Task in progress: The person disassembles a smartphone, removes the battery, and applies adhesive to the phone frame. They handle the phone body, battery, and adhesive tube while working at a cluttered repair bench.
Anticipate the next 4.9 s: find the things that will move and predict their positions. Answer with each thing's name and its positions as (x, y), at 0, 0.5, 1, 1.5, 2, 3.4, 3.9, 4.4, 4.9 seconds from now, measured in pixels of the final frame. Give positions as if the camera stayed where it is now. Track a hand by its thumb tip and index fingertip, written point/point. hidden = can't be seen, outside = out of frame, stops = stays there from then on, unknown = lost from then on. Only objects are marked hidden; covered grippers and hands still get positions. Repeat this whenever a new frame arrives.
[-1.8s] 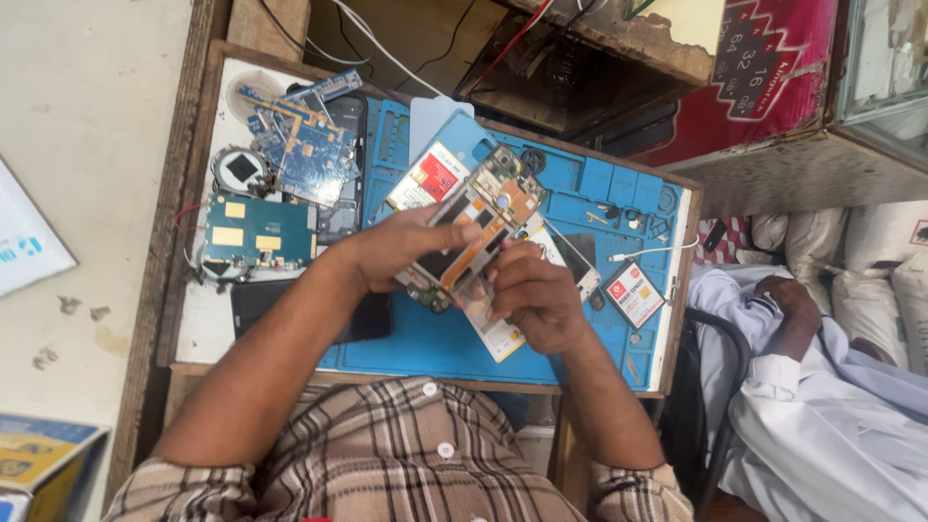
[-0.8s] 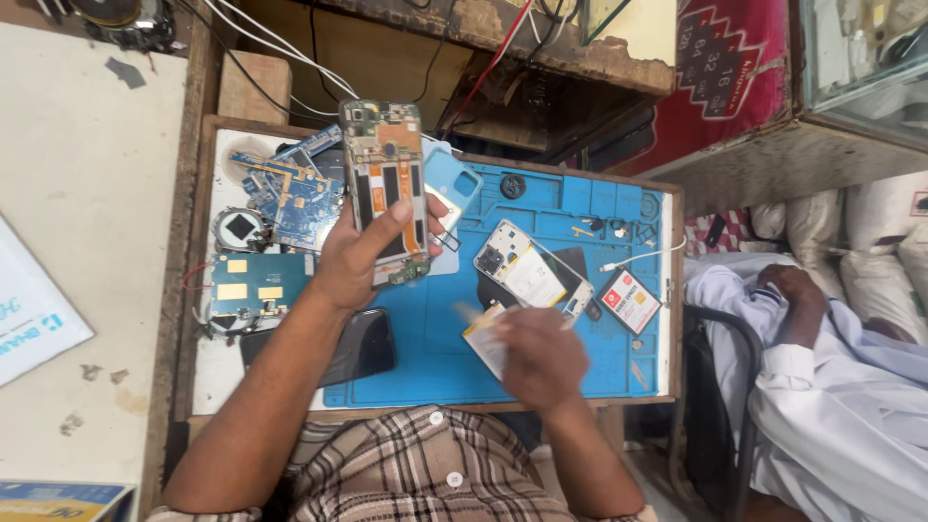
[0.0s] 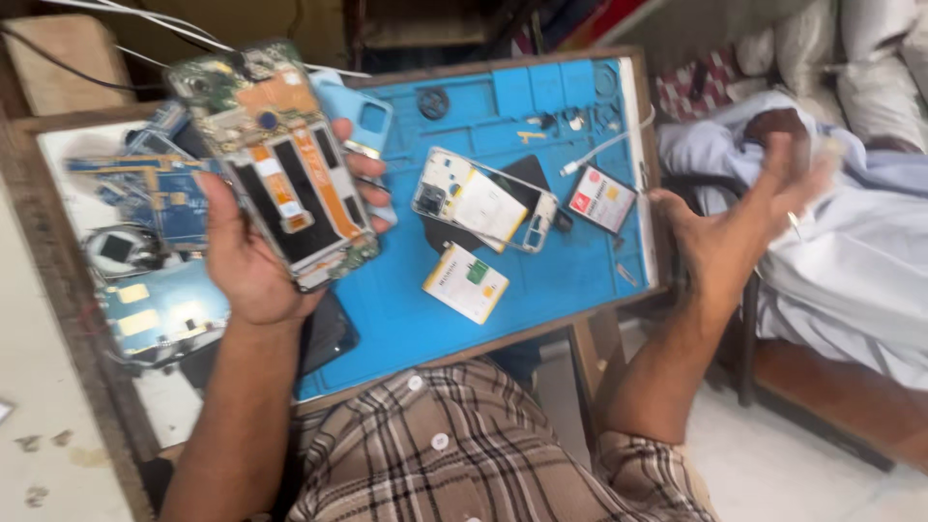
opened smartphone body: (276, 167) (313, 172) (368, 186) (368, 197) (399, 198) (351, 194) (388, 187) (385, 188) (393, 193)
white and yellow battery with green sticker: (465, 283) (465, 283) (465, 283) (465, 283) hidden (464, 254) (412, 202) (424, 205) (412, 214)
clear plastic film: (824, 154) (689, 231) (575, 238) (575, 238) (575, 238) hidden hidden hidden hidden
left hand: (193, 179)/(335, 140) (255, 184)/(357, 141) (310, 178)/(415, 140) (309, 185)/(408, 144) (348, 200)/(419, 164) (263, 167)/(379, 124) (322, 161)/(393, 122) (323, 168)/(396, 128) (331, 174)/(414, 144)
right hand: (666, 194)/(768, 147) (698, 225)/(706, 206) (616, 281)/(602, 265) (454, 324)/(469, 275) (370, 290)/(416, 158) (468, 259)/(471, 218) (428, 213)/(427, 183) (449, 211)/(448, 175) (433, 221)/(431, 184)

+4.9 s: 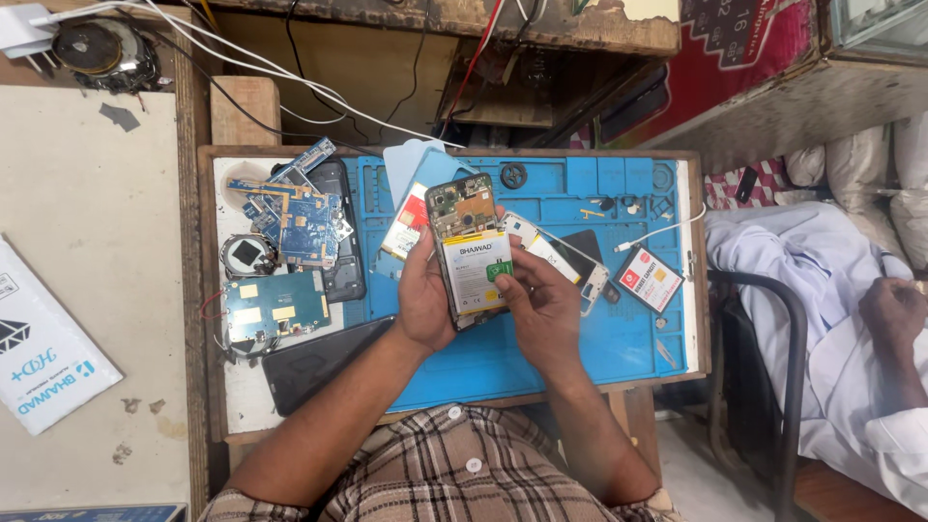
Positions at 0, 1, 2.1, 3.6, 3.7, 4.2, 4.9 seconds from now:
opened smartphone body: (471, 251) (464, 258) (462, 250) stops
white and yellow battery with green sticker: (480, 271) (472, 276) (468, 268) (460, 266) stops
left hand: (424, 229)/(495, 213) (420, 228)/(495, 213) (414, 224)/(492, 209) stops
right hand: (498, 279)/(501, 248) (484, 279)/(500, 247) (471, 312)/(499, 242) (449, 337)/(462, 283) (441, 340)/(452, 285) (437, 336)/(452, 287) (446, 333)/(456, 287)

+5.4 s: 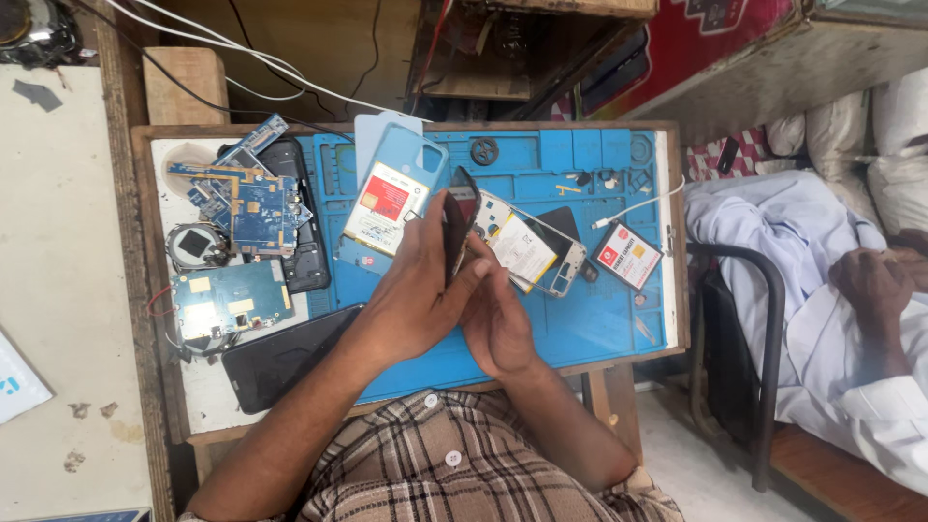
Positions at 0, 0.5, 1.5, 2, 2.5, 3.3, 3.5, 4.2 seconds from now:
opened smartphone body: (460, 225) (418, 236) (414, 218) (369, 218) (350, 224) (353, 200) (323, 215) (403, 207)
white and yellow battery with green sticker: (427, 254) (423, 256) (429, 229) (471, 270) (495, 284) stops
left hand: (482, 267)/(435, 194) (372, 206)/(444, 203) (414, 213)/(438, 194) (365, 202)/(395, 179) (345, 206)/(372, 190) (297, 179)/(378, 128) (252, 207)/(337, 137) (379, 224)/(448, 167)
right hand: (503, 268)/(463, 233) (458, 292)/(466, 279) (471, 265)/(487, 250) (497, 259)/(512, 210) (295, 324)/(267, 278) unknown

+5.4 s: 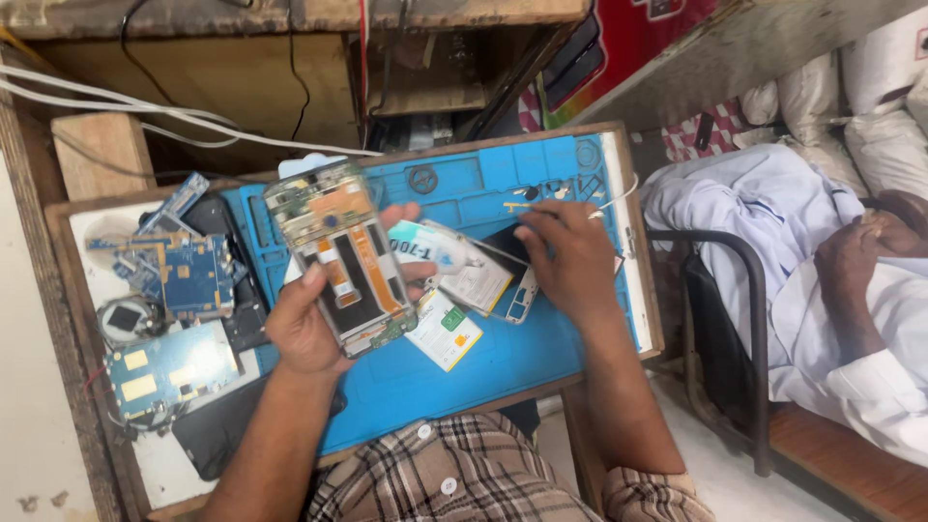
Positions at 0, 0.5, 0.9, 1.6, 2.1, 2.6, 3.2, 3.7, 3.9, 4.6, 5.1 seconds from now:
opened smartphone body: (342, 258) (384, 274) (390, 280) (406, 287) (417, 282) (416, 276) (416, 279) (416, 275) (410, 272) (375, 263) (381, 270)
white and blue adhesive tube: (450, 264) (467, 277) (544, 227) (538, 278) (564, 285) (449, 298) (451, 297) (443, 332) (441, 343) (454, 348) (503, 301)
left hand: (316, 264)/(374, 196) (353, 290)/(421, 222) (321, 260)/(424, 227) (363, 285)/(455, 249) (329, 257)/(458, 239) (334, 265)/(451, 235) (337, 271)/(446, 240) (336, 273)/(449, 240) (322, 264)/(447, 230) (284, 277)/(410, 211) (298, 291)/(421, 221)
right hand: (519, 227)/(523, 213) (471, 288)/(473, 256) (509, 255)/(509, 247) (533, 259)/(518, 271) (557, 268)/(518, 279) (436, 267)/(446, 271) (419, 278)/(442, 282) (417, 293)/(433, 279) (413, 304)/(432, 291) (434, 310)/(455, 312) (475, 279)/(457, 279)

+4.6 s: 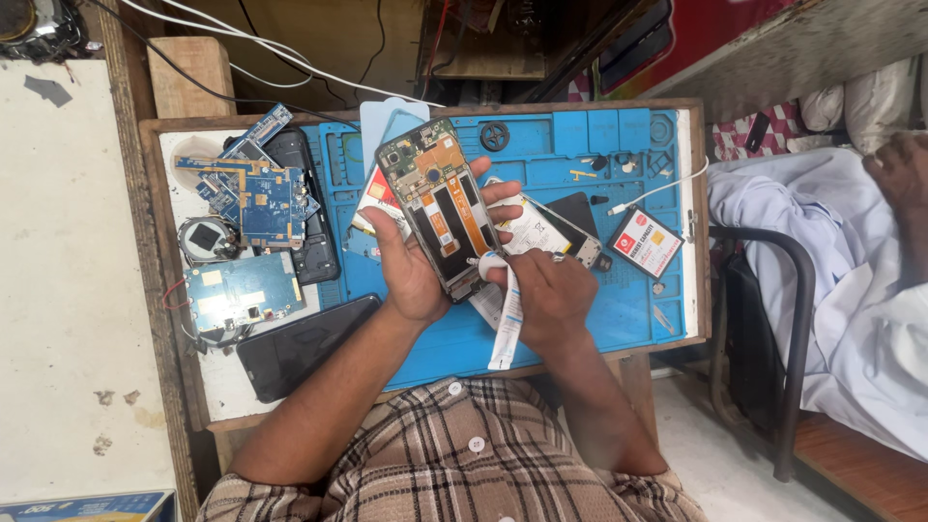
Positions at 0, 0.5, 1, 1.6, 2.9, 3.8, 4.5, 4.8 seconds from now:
opened smartphone body: (442, 210) (450, 217) (460, 219) (451, 212) (461, 215) (438, 206) (335, 222) (416, 250)
white and blue adhesive tube: (506, 307) (566, 265) (511, 264) (506, 288) (528, 241) (521, 289) (532, 179) (479, 223)
left hand: (355, 212)/(481, 162) (372, 225)/(492, 172) (389, 229)/(495, 175) (364, 213)/(491, 167) (388, 218)/(497, 174) (361, 202)/(470, 159) (295, 258)/(383, 170) (410, 277)/(455, 220)
right hand: (489, 267)/(511, 271) (543, 238)/(518, 238) (497, 226)/(505, 216) (492, 250)/(509, 253) (502, 228)/(531, 210) (510, 249)/(528, 255) (517, 213)/(513, 193) (493, 246)/(497, 187)

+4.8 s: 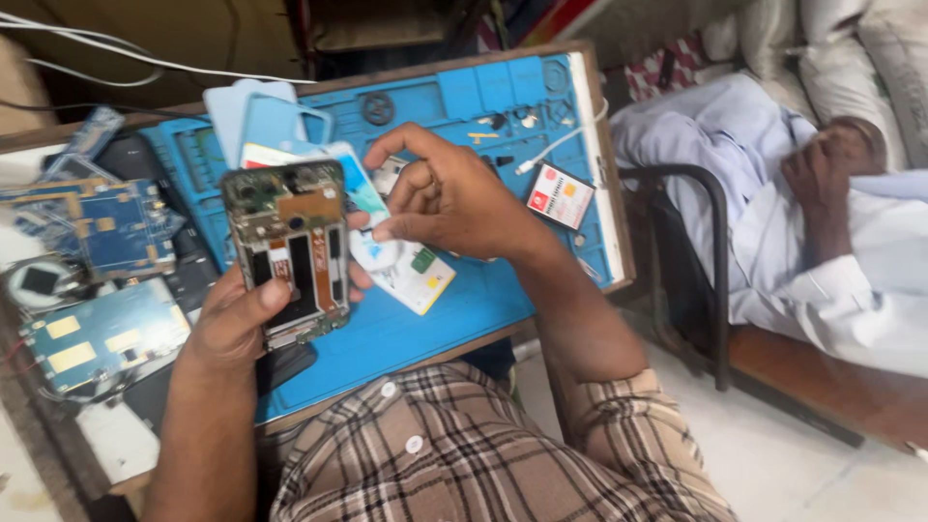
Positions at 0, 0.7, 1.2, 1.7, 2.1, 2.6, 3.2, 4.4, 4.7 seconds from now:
opened smartphone body: (290, 254) (89, 323) (186, 270) (260, 250) (258, 249) (257, 249) (257, 248) (241, 267) (242, 274)
white and blue adhesive tube: (362, 210) (112, 235) (261, 228) (322, 209) (320, 210) (318, 210) (318, 211) (298, 219) (273, 228)
small black tube cap: (503, 161) (503, 161) (499, 163) (386, 225) (383, 226) (375, 224) (374, 226) (350, 233) (332, 245)
left hand: (281, 287)/(336, 211) outside/(88, 271) (139, 284)/(210, 197) (217, 253)/(261, 175) (220, 255)/(259, 178) (222, 255)/(269, 182) (224, 256)/(266, 181) (294, 294)/(274, 212) (281, 295)/(267, 222)
right hand: (387, 233)/(379, 168) (561, 209)/(565, 192) (503, 168)/(513, 152) (391, 228)/(405, 214) (387, 228)/(397, 216) (384, 229)/(396, 220) (382, 231)/(395, 222) (366, 239)/(370, 229) (357, 225)/(362, 231)

